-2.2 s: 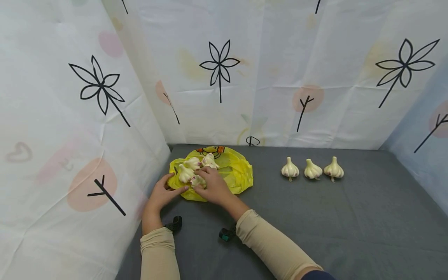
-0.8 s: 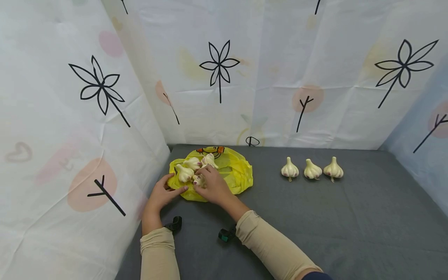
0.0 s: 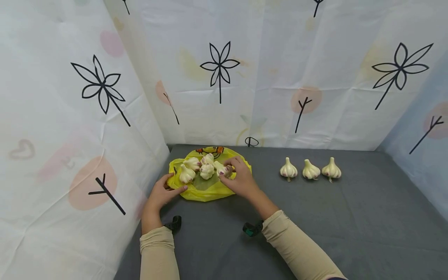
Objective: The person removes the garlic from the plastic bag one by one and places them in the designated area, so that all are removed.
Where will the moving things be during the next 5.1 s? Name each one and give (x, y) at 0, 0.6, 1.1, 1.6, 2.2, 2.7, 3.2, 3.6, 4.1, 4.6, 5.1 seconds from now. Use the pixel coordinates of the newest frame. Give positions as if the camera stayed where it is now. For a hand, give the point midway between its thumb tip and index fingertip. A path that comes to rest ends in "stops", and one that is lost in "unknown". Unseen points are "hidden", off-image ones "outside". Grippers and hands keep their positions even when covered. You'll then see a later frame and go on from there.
white garlic bulb: (224, 170) (249, 169) (260, 169) (263, 170) (264, 171) (267, 173) (268, 171) (269, 171) (267, 169) (264, 168) (260, 167)
right hand: (220, 172) (246, 171) (258, 171) (261, 173) (262, 173) (263, 175) (265, 174) (265, 171) (266, 171) (263, 169) (259, 168)

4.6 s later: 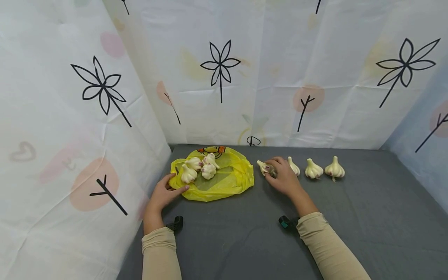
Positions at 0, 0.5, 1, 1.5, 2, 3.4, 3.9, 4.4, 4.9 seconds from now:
white garlic bulb: (209, 171) (209, 171) (209, 171) (209, 171) (208, 171) (211, 170) (221, 167) (236, 169) (262, 172)
right hand: (265, 169) (261, 168) (244, 167) (220, 170) (207, 171) (207, 171) (217, 168) (235, 172) (262, 173)

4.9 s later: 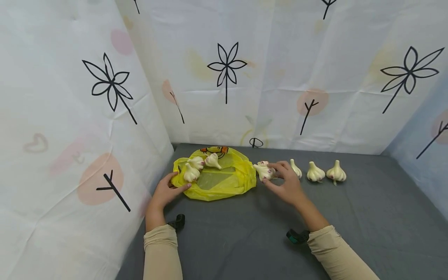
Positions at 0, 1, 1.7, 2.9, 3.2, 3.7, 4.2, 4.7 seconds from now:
white garlic bulb: (265, 173) (318, 178) (340, 185) (338, 192) stops
right hand: (265, 174) (319, 182) (341, 187) (341, 189) (332, 181) (298, 168) (267, 162) (242, 161)

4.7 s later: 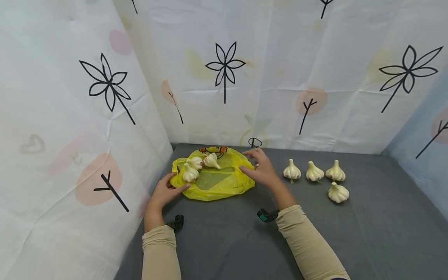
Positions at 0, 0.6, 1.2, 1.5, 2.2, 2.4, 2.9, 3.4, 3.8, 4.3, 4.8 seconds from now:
white garlic bulb: (211, 160) (211, 160) (211, 160) (211, 160) (211, 160) (214, 158) (231, 157) (255, 167) (278, 176) (299, 185) (307, 189)
right hand: (240, 161) (222, 161) (210, 157) (207, 158) (208, 158) (211, 157) (228, 156) (253, 168) (278, 176) (299, 185) (308, 189)

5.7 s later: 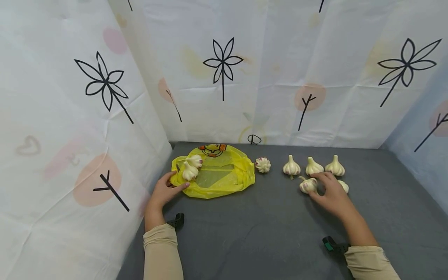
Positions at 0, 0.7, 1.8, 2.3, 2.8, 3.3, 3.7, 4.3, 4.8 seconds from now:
white garlic bulb: (190, 172) (190, 172) (190, 172) (190, 172) (190, 173) (189, 172) (190, 172) (208, 169) (238, 173)
right hand: (310, 185) (280, 170) (210, 171) (195, 173) (187, 173) (186, 173) (188, 173) (208, 170) (239, 174)

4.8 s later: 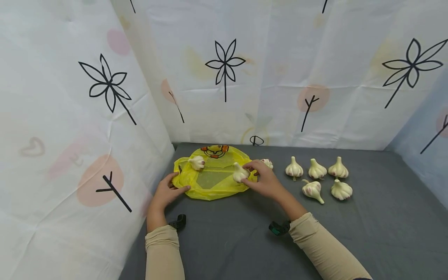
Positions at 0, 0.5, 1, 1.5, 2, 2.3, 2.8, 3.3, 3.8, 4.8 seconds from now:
white garlic bulb: (240, 174) (264, 179) (282, 184) (291, 186) stops
right hand: (241, 175) (265, 181) (282, 185) (290, 188) (291, 188) (290, 186) (278, 177) (245, 168) (219, 164) (196, 161)

